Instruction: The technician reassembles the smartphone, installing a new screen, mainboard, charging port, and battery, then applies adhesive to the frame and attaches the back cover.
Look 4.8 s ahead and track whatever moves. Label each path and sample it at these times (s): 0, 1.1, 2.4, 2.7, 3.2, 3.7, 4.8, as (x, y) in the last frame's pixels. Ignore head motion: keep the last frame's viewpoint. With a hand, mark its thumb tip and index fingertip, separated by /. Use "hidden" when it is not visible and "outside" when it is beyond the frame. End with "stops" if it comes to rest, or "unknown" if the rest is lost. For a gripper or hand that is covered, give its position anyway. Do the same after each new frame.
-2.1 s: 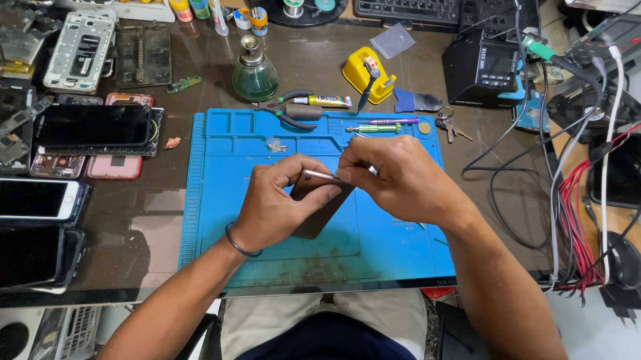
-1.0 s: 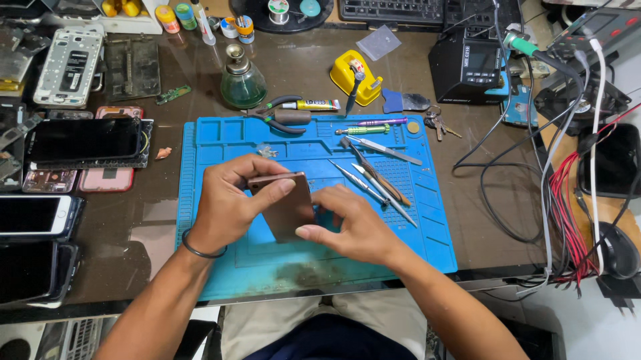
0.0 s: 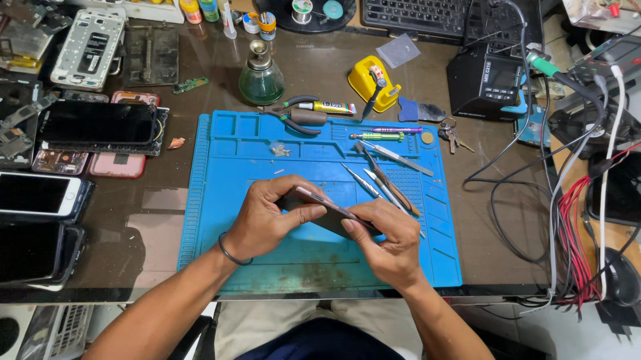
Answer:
rose-gold smartphone: (329, 214) (275, 156) (280, 166) (280, 167) (284, 171) stops
left hand: (327, 209)/(325, 196) (281, 161)/(283, 154) (280, 177)/(289, 163) (280, 178)/(289, 162) (287, 179)/(289, 174) (288, 179)/(291, 173) (292, 178)/(294, 174)
right hand: (345, 218)/(342, 216) (404, 86)/(400, 79) (405, 92)/(401, 94) (403, 91)/(400, 94) (405, 100)/(404, 102) (408, 96)/(406, 101) (402, 96)/(397, 101)

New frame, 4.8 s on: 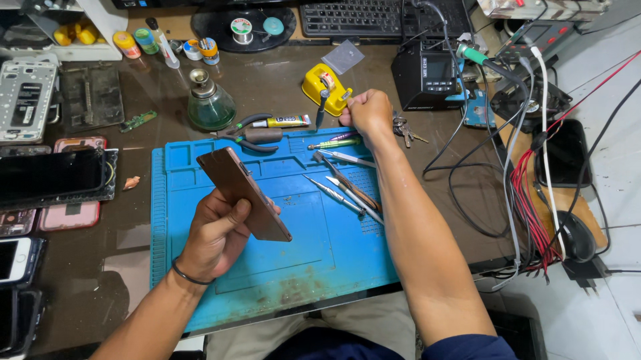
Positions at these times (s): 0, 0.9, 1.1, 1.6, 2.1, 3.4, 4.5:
rose-gold smartphone: (243, 194) (238, 190) (240, 186) (249, 190) (250, 192) (238, 191) (285, 217)
left hand: (249, 201)/(251, 196) (240, 192)/(243, 187) (252, 191)/(247, 183) (275, 207)/(251, 186) (276, 212)/(249, 186) (265, 203)/(242, 184) (292, 229)/(283, 226)
right hand: (351, 100)/(347, 106) (326, 132)/(325, 133) (295, 208)/(293, 210) (286, 212)/(287, 212) (285, 211)/(286, 214) (276, 210)/(281, 205) (292, 177)/(289, 166)

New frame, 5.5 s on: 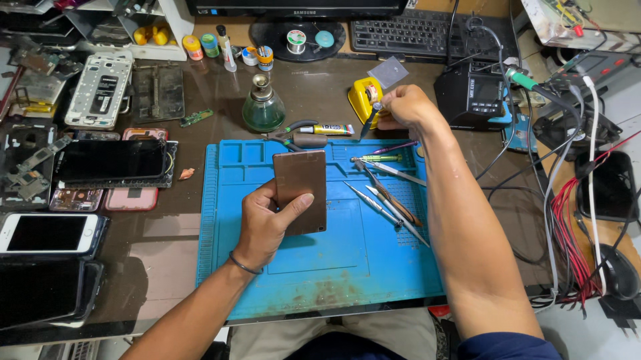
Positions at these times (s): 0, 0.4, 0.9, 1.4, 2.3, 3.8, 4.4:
rose-gold smartphone: (301, 192) (300, 193) (298, 195) (299, 195) (311, 201) (307, 209) (311, 211)
left hand: (316, 196)/(305, 197) (314, 195)/(305, 195) (312, 194)/(302, 198) (312, 197)/(302, 196) (323, 205)/(314, 199) (322, 196)/(311, 185) (336, 208)/(320, 193)
right hand: (384, 99)/(380, 106) (390, 109)/(389, 114) (390, 117)/(390, 115) (387, 124)/(393, 123) (387, 119)/(387, 123) (339, 208)/(339, 210) (340, 209)/(342, 210)

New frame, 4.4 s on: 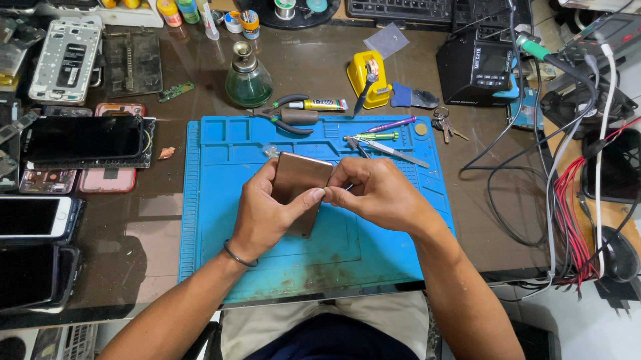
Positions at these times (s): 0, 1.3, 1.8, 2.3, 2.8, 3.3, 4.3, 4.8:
rose-gold smartphone: (298, 194) (291, 199) (296, 202) (299, 197) (289, 192) (306, 174) (291, 170) (277, 159)
left hand: (324, 192)/(307, 175) (309, 183)/(296, 174) (313, 186)/(306, 175) (314, 185)/(304, 178) (295, 172)/(289, 168) (296, 187)/(294, 157) (301, 189)/(297, 165) (281, 171)/(278, 158)
right hand: (329, 193)/(331, 194) (322, 187)/(321, 194) (331, 179)/(319, 183) (323, 185)/(326, 182) (315, 192)/(320, 165) (334, 204)/(337, 202) (316, 210)/(320, 205) (373, 88)/(402, 82)

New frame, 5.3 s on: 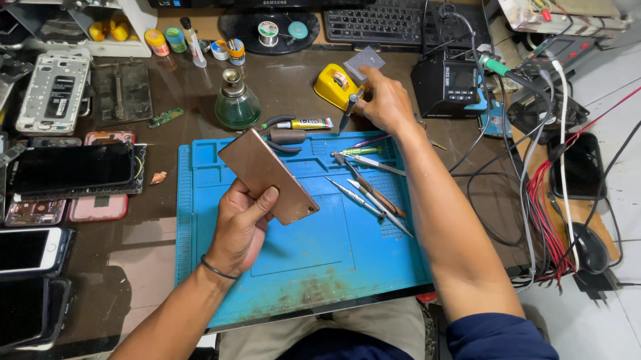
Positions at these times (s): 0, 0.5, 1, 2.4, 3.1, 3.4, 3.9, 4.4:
right hand: (355, 104)/(361, 73) (357, 114)/(358, 97) (364, 93)/(364, 95) (367, 90)/(372, 94) (366, 94)/(370, 103) (368, 94)/(370, 105) (369, 101)/(366, 105) (389, 97)/(386, 108)

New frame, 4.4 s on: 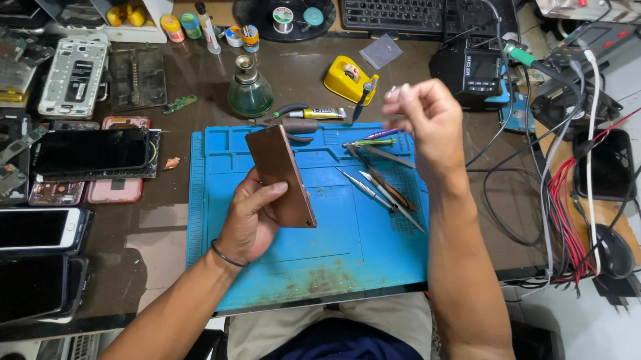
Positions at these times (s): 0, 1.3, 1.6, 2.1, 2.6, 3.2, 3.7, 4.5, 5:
rose-gold smartphone: (280, 177) (298, 186) (302, 188) (283, 181) (284, 182) (295, 190) (291, 180) (277, 171) (302, 178)
left hand: (284, 179)/(280, 169) (311, 200)/(300, 177) (321, 213)/(305, 185) (311, 199)/(294, 176) (305, 200)/(284, 174) (311, 212)/(298, 180) (307, 198)/(294, 173) (294, 184)/(278, 168) (311, 205)/(296, 174)
right hand: (406, 86)/(402, 97) (326, 207)/(335, 212) (324, 206)/(331, 211) (343, 190)/(343, 202) (322, 198)/(319, 200) (317, 208)/(325, 200) (322, 205)/(324, 195) (311, 205)/(311, 199) (348, 196)/(344, 192)

